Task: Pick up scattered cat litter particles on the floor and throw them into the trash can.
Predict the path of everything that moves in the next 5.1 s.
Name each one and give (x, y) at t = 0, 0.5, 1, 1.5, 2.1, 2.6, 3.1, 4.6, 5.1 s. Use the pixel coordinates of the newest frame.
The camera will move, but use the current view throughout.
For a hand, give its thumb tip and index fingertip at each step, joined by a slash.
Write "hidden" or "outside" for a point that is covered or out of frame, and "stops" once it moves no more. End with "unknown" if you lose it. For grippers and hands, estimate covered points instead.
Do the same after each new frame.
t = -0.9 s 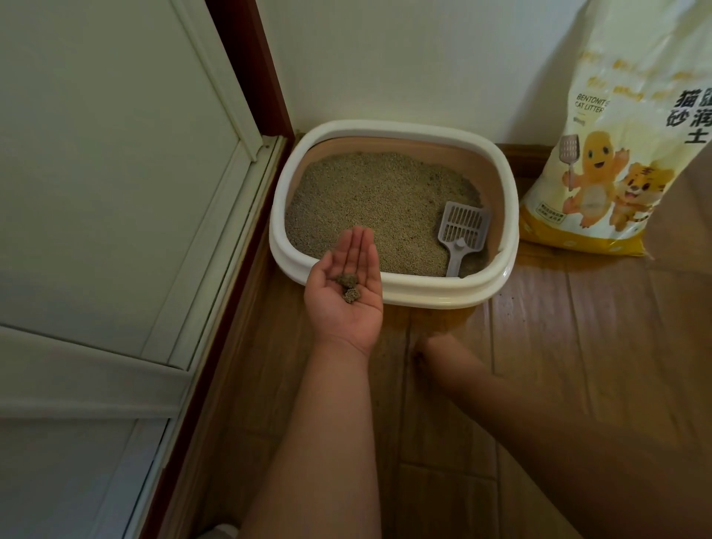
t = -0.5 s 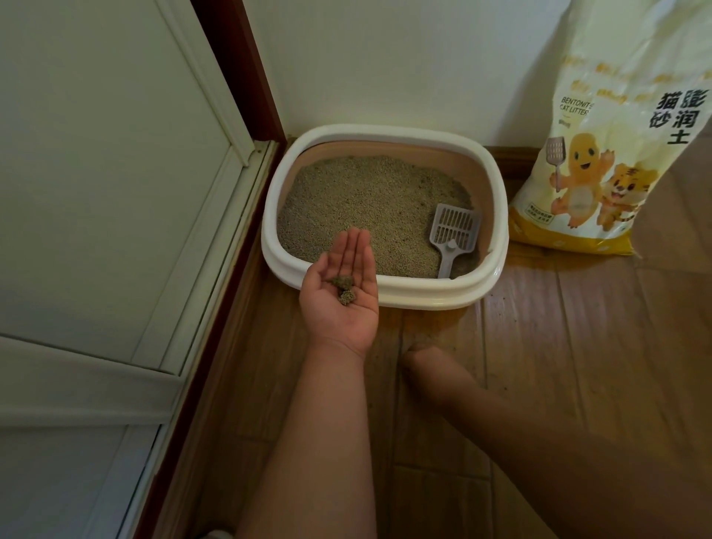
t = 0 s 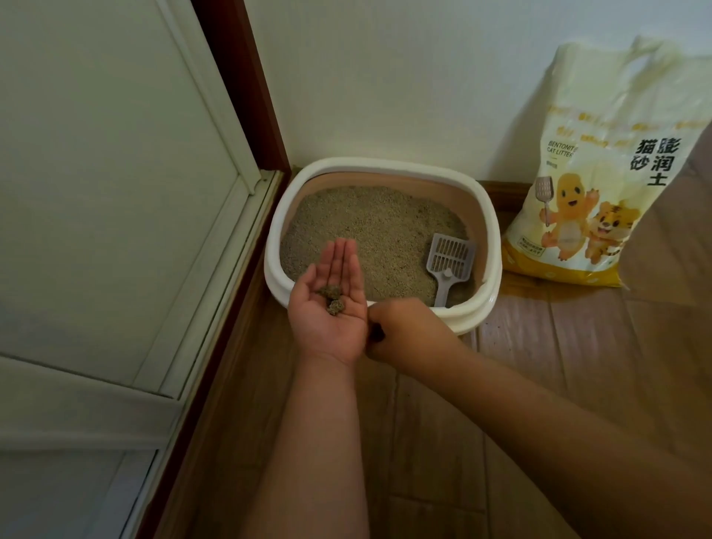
small brown cat litter clumps: (333, 299) (368, 285) (382, 261) (395, 246) outside hidden hidden hidden hidden
left hand: (321, 267)/(343, 245) (355, 254)/(378, 231) (357, 231)/(393, 204) (371, 216)/(405, 186) outside unknown
right hand: (371, 344)/(369, 340) (376, 256)/(367, 249) (454, 224)/(427, 210) (482, 189)/(450, 174) unknown

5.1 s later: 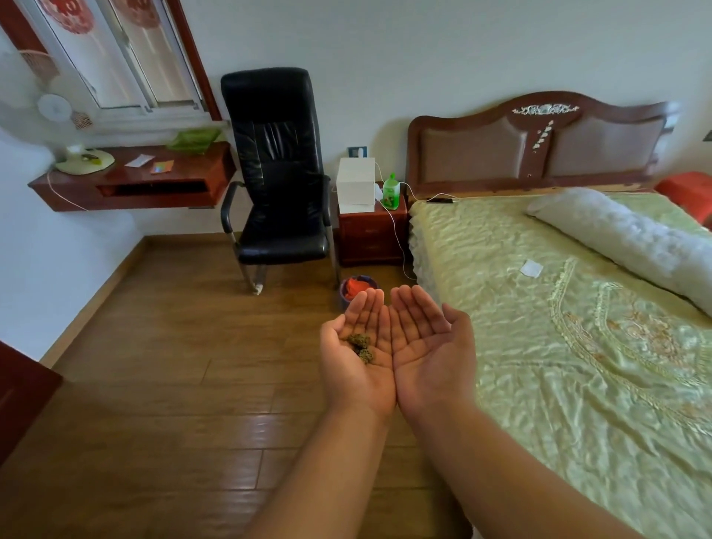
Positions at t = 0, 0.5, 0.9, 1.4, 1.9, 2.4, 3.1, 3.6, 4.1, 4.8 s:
small brown cat litter clumps: (362, 347) (313, 231) (314, 186) (319, 147) (321, 133) (323, 146) (344, 231) (348, 278) (358, 278) hidden
left hand: (353, 319)/(375, 296) (309, 213)/(326, 200) (309, 171)/(324, 161) (313, 135)/(322, 128) (318, 122)/(328, 116) (321, 138)/(331, 133) (342, 225)/(348, 221) (348, 271)/(353, 270) (356, 277)/(360, 276) (350, 289)/(354, 291)
right hand: (438, 307)/(407, 292) (361, 207)/(349, 199) (352, 165)/(341, 158) (349, 129)/(338, 125) (350, 117)/(341, 114) (347, 135)/(340, 132) (364, 218)/(358, 217) (362, 266)/(358, 266) (363, 275)/(360, 274) (358, 282)/(354, 283)

